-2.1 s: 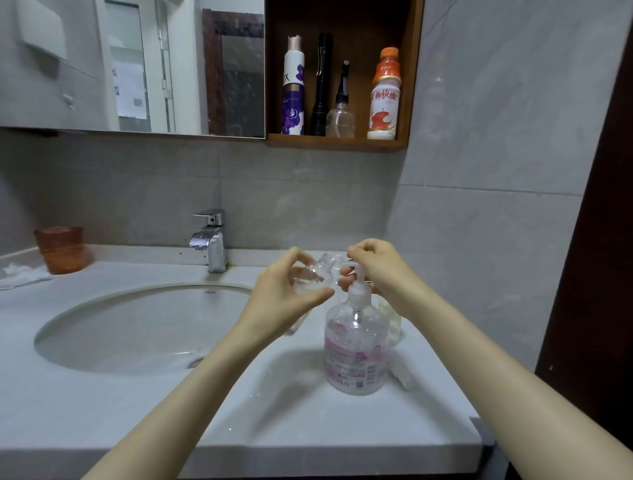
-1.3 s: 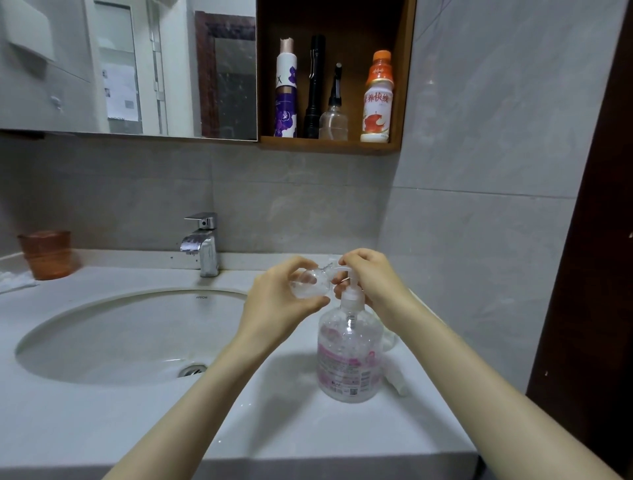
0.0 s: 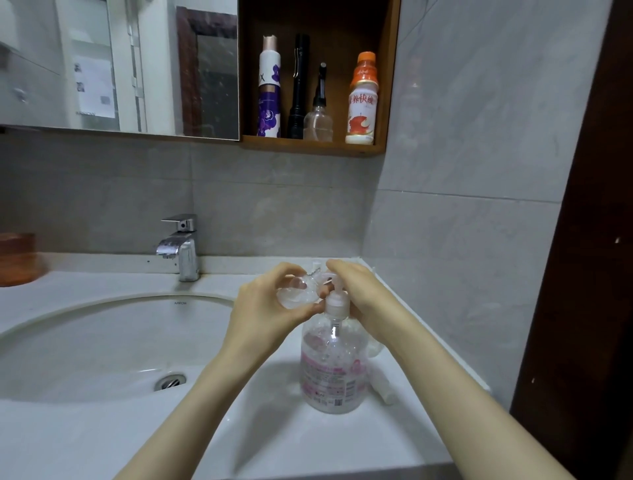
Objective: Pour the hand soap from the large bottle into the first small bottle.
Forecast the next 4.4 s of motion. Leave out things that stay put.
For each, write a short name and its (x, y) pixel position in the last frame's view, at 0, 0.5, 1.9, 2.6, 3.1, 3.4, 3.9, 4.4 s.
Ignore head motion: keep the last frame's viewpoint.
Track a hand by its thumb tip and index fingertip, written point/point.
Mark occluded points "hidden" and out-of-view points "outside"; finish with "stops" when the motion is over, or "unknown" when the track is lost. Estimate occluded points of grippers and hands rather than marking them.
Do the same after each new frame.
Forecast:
right hand: (326, 267)/(316, 279) (323, 261)/(317, 279) (329, 254)/(322, 266) (330, 264)/(320, 268) (332, 265)/(324, 268) (334, 264)/(327, 269) (330, 268)/(320, 271) (335, 266)/(325, 270)

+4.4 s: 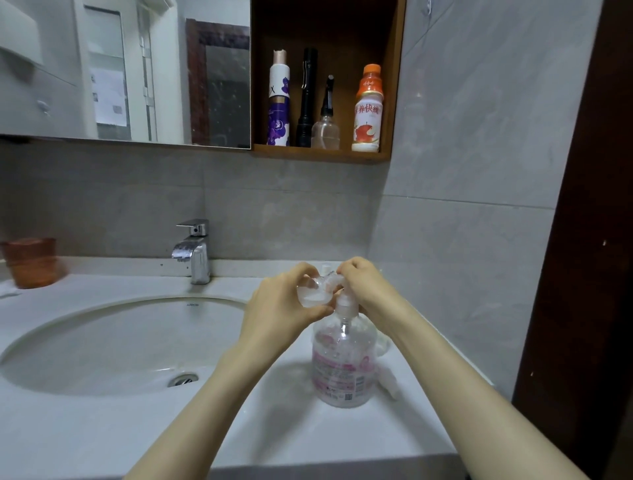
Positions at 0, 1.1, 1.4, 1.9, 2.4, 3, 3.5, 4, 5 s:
right hand: (345, 270)/(335, 274) (332, 257)/(322, 260) (330, 263)/(325, 265) (333, 265)/(331, 271) (336, 267)/(336, 276) (337, 269)/(336, 277) (335, 267)/(336, 277) (336, 273)/(335, 285) (334, 266)/(334, 272)

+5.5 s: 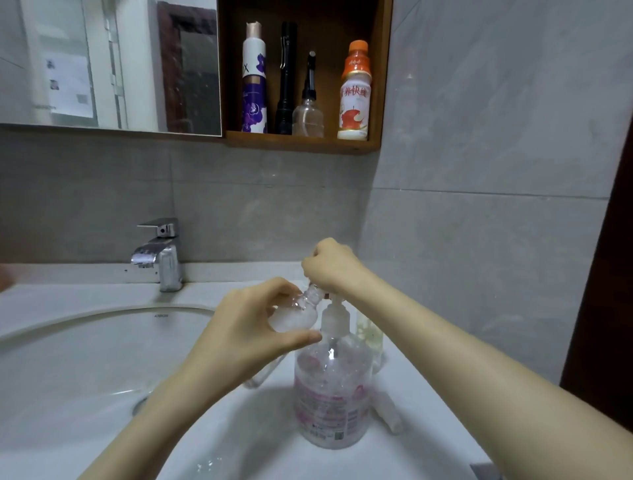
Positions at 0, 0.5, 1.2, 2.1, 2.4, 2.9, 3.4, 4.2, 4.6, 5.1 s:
small clear plastic bottle: (282, 332) (270, 335) (270, 336) (276, 334) (275, 341) (276, 335) (278, 341) (275, 333) (272, 335) (275, 340)
left hand: (325, 342)/(308, 304) (317, 340)/(302, 297) (317, 336)/(296, 289) (315, 340)/(295, 297) (315, 346)/(290, 306) (315, 340)/(297, 294) (318, 344)/(310, 300) (317, 334)/(299, 292) (317, 337)/(299, 295) (315, 338)/(294, 296)
right hand: (314, 270)/(315, 274) (307, 267)/(307, 273) (316, 275)/(312, 281) (311, 271)/(308, 277) (311, 280)/(312, 283) (305, 275)/(306, 281) (318, 281)/(311, 286) (321, 254)/(312, 264) (319, 263)/(318, 269) (320, 252)/(315, 258)

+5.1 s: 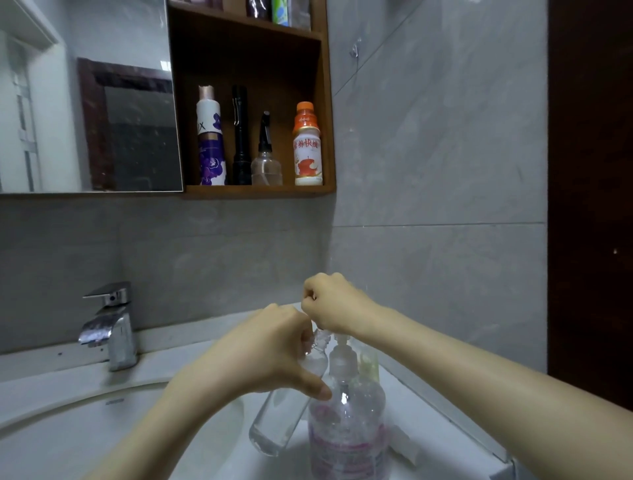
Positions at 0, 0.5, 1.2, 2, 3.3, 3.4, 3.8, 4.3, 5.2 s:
right hand: (312, 297)/(308, 304) (316, 312)/(310, 311) (315, 303)/(309, 308) (312, 296)/(309, 301) (312, 318)/(310, 322) (311, 315)/(308, 320) (308, 298)/(307, 310) (310, 323)/(312, 326) (326, 273)/(311, 281)

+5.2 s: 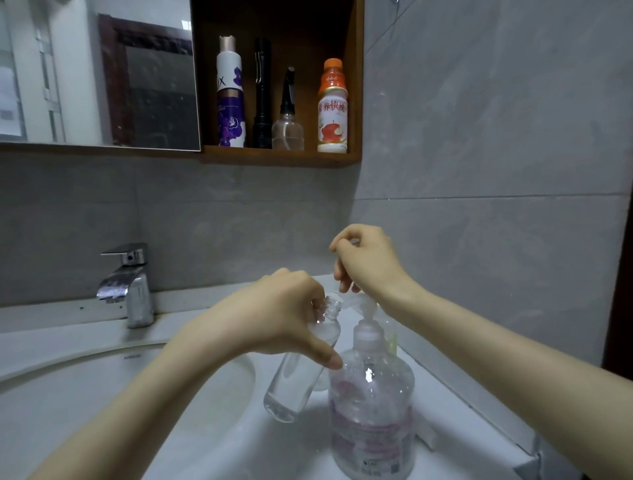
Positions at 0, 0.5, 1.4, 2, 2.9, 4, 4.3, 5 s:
small clear plastic bottle: (302, 364) (303, 378) (307, 376) (313, 375) (313, 382) (312, 382) stops
left hand: (346, 362)/(310, 319) (347, 381)/(323, 332) (361, 369)/(317, 328) (376, 359)/(387, 287) (379, 376)/(409, 294) (378, 375)/(411, 297) (375, 377)/(400, 295) (363, 374)/(380, 295)
right hand: (347, 245)/(331, 253) (359, 253)/(346, 263) (363, 286)/(349, 307) (366, 302)/(358, 301) (365, 311)/(356, 307) (374, 326)/(346, 308) (378, 318)/(354, 307) (375, 319)/(348, 302)

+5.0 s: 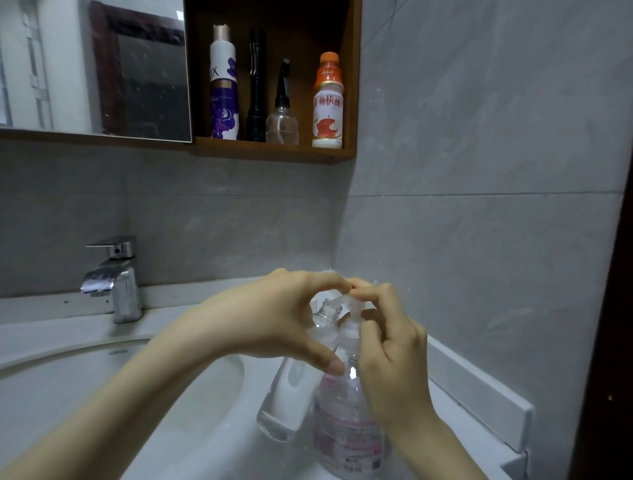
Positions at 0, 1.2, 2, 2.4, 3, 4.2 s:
small clear plastic bottle: (298, 377) (289, 364) (292, 365) (286, 363) (277, 340) (284, 354)
left hand: (354, 372)/(373, 291) (348, 357)/(322, 313) (348, 360)/(319, 316) (344, 358)/(319, 316) (338, 342)/(327, 294) (343, 350)/(327, 311)

